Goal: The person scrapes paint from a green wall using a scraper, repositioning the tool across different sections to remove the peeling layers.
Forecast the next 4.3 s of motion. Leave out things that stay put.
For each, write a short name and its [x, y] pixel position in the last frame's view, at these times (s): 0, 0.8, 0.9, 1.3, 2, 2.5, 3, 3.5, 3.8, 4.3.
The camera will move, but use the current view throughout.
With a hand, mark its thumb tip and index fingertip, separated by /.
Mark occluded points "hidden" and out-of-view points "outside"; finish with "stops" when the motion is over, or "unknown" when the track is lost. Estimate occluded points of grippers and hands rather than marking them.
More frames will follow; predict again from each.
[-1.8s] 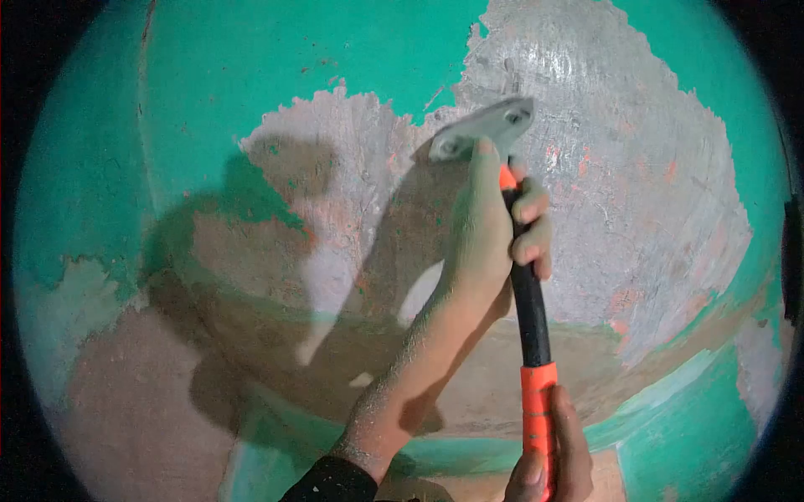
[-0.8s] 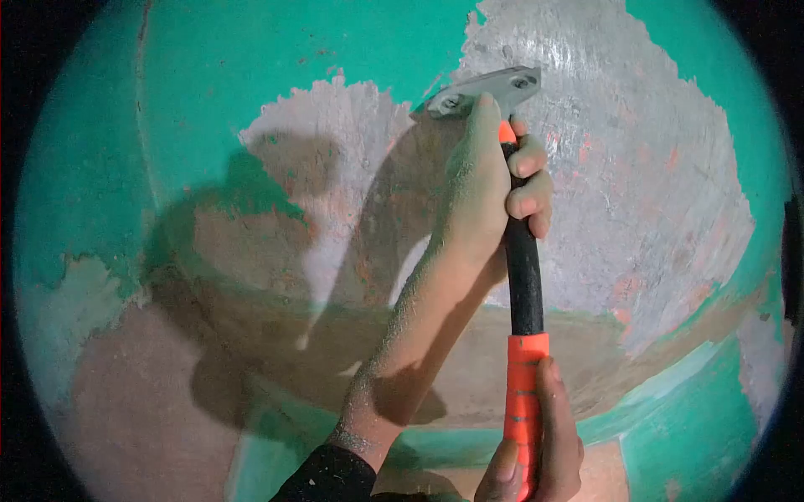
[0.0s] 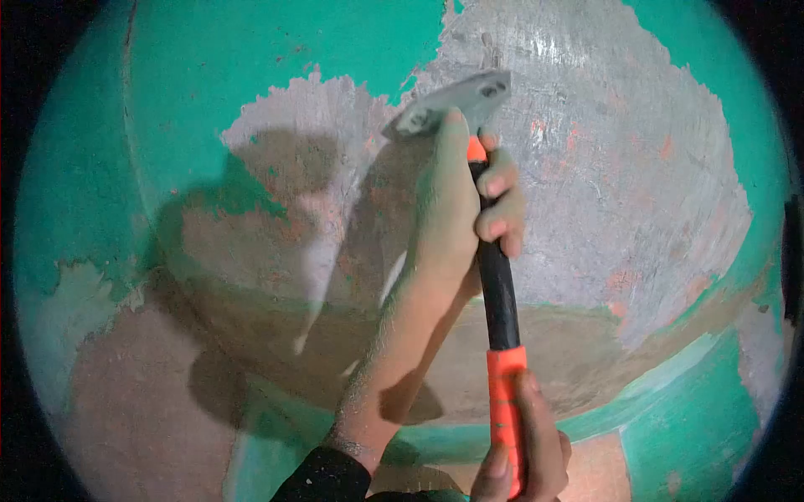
paint scraper with orange and black handle: [496, 276] [513, 242] [510, 266] [522, 219] [537, 190] [552, 188] [565, 192] [583, 179] [591, 190] [570, 162]
left hand: [458, 113]/[498, 145] [464, 65]/[506, 107] [474, 94]/[512, 133] [469, 55]/[510, 87] [461, 27]/[507, 57] [466, 27]/[511, 57] [484, 18]/[522, 51] [490, 11]/[534, 44] [499, 24]/[542, 61] [490, 14]/[533, 47]
right hand: [509, 458]/[529, 384] [510, 434]/[542, 347] [515, 455]/[543, 367] [530, 438]/[559, 338] [566, 425]/[583, 323] [579, 438]/[594, 321] [604, 440]/[620, 311] [643, 447]/[636, 306] [634, 430]/[646, 307] [620, 384]/[618, 280]

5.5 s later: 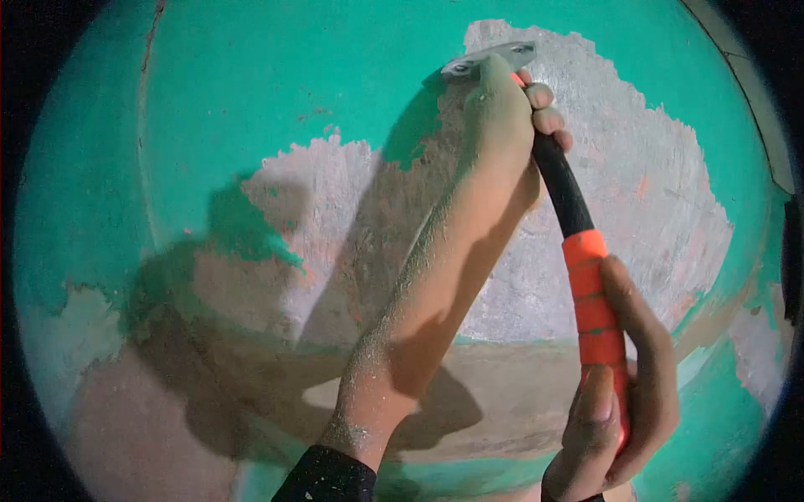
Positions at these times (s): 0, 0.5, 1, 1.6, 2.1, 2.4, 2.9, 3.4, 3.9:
paint scraper with orange and black handle: [565, 193] [558, 189] [570, 205] [576, 184] [576, 161] [553, 196] [454, 349] [463, 330] [462, 327]
left hand: [488, 66]/[523, 90] [488, 55]/[520, 78] [504, 71]/[528, 92] [500, 38]/[518, 60] [513, 46]/[527, 62] [496, 55]/[524, 81] [422, 243]/[463, 273] [427, 204]/[471, 240] [420, 199]/[465, 229]
right hand: [622, 406]/[616, 290] [609, 385]/[609, 289] [622, 389]/[620, 286] [635, 358]/[630, 256] [646, 354]/[628, 249] [579, 363]/[593, 280] [456, 445]/[467, 399] [468, 448]/[487, 397] [483, 489]/[480, 417]

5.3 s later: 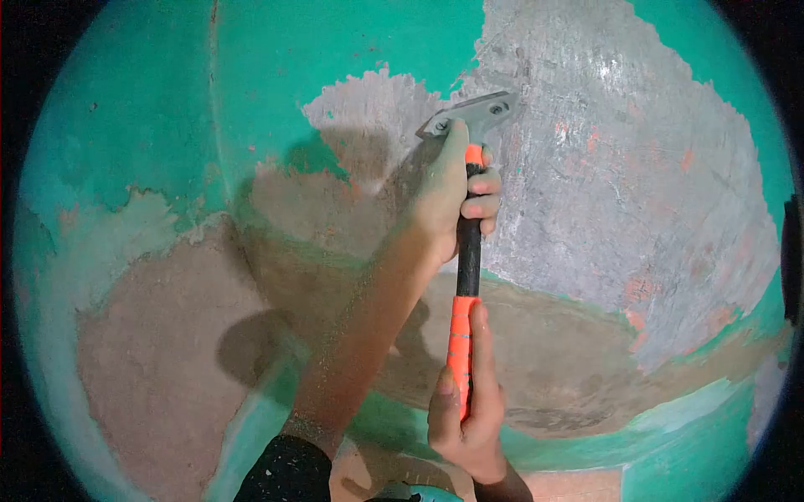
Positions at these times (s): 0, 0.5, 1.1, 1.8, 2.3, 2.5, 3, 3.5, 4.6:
paint scraper with orange and black handle: [469, 255] [471, 270] [485, 254] [498, 238] [494, 249] [497, 242] [495, 239] [450, 249] [466, 228]
left hand: [462, 125]/[490, 158] [457, 124]/[485, 161] [467, 112]/[495, 151] [465, 101]/[494, 135] [460, 109]/[492, 144] [461, 103]/[492, 137] [461, 109]/[492, 142] [454, 124]/[482, 173] [464, 93]/[496, 130]
right hand: [444, 378]/[484, 313] [452, 389]/[488, 322] [471, 379]/[510, 308] [496, 376]/[531, 291] [493, 371]/[526, 297] [498, 374]/[524, 302] [493, 374]/[524, 298] [415, 365]/[454, 308] [435, 350]/[483, 283]

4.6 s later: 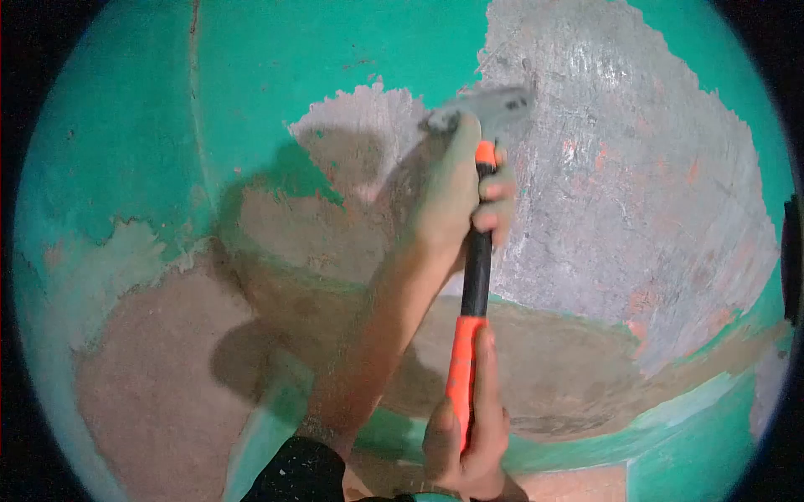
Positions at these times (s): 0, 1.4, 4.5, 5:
paint scraper with orange and black handle: [477, 270] [409, 335] [360, 319] [352, 320]
left hand: [470, 114]/[505, 155] [377, 244]/[413, 274] [328, 228]/[365, 259] [326, 227]/[360, 260]
right hand: [448, 397]/[495, 327] [415, 409]/[423, 374] [367, 405]/[386, 364] [354, 404]/[379, 364]

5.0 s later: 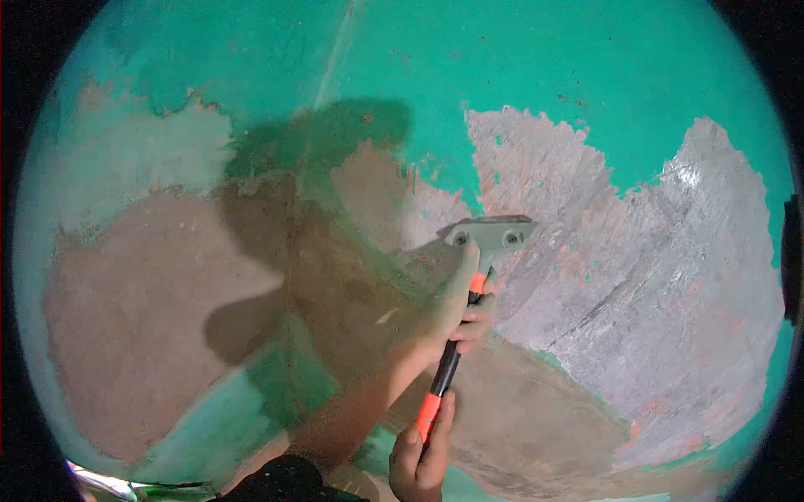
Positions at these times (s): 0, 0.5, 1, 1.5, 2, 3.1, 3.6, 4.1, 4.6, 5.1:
paint scraper with orange and black handle: [454, 346] [452, 350] [449, 354] [459, 345] [463, 336] [452, 335] [447, 330] [446, 324] [466, 363] [558, 360]
left hand: [470, 239]/[488, 289] [474, 243]/[488, 295] [477, 246]/[491, 297] [475, 234]/[494, 284] [471, 229]/[493, 277] [468, 221]/[488, 268] [466, 218]/[485, 266] [457, 218]/[479, 268] [504, 284]/[496, 281] [609, 311]/[624, 249]
right hand: [412, 429]/[449, 394] [411, 432]/[448, 395] [404, 430]/[440, 397] [421, 424]/[459, 387] [433, 425]/[470, 385] [414, 422]/[453, 380] [406, 416]/[445, 373] [408, 414]/[443, 376] [433, 432]/[458, 401] [519, 423]/[542, 387]

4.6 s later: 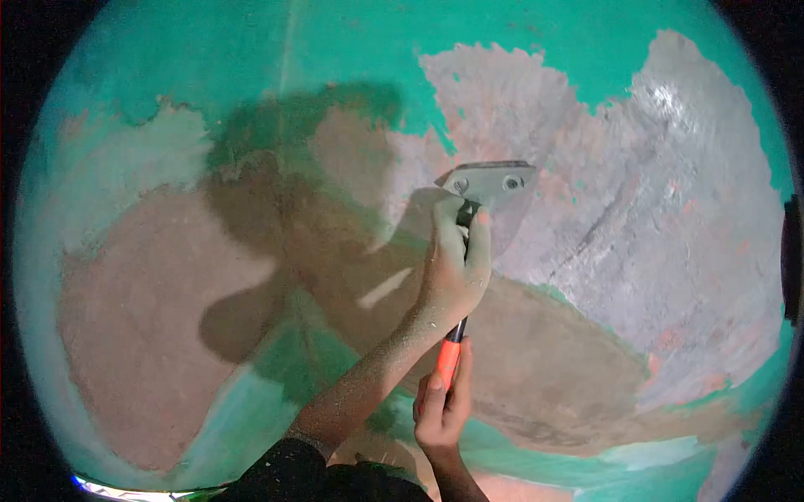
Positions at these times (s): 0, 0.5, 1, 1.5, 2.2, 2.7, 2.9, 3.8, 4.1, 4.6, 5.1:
paint scraper with orange and black handle: [461, 301] [552, 285] [574, 258] [529, 261] [539, 260] [547, 269] [558, 258] [569, 263] [572, 255] [556, 264] [547, 263]
left hand: [484, 213]/[478, 214] [598, 228]/[600, 159] [609, 191]/[585, 151] [582, 134]/[575, 181] [595, 129]/[583, 179] [594, 131]/[587, 180] [602, 124]/[595, 172] [605, 111]/[602, 160] [604, 108]/[605, 157] [620, 133]/[602, 183] [614, 130]/[600, 179]
right hand: [439, 378]/[462, 344] [521, 356]/[543, 318] [537, 348]/[562, 307] [478, 353]/[521, 300] [487, 350]/[531, 295] [503, 354]/[548, 300] [515, 350]/[554, 294] [542, 351]/[577, 290] [546, 351]/[575, 290] [516, 349]/[552, 294] [498, 340]/[540, 290]

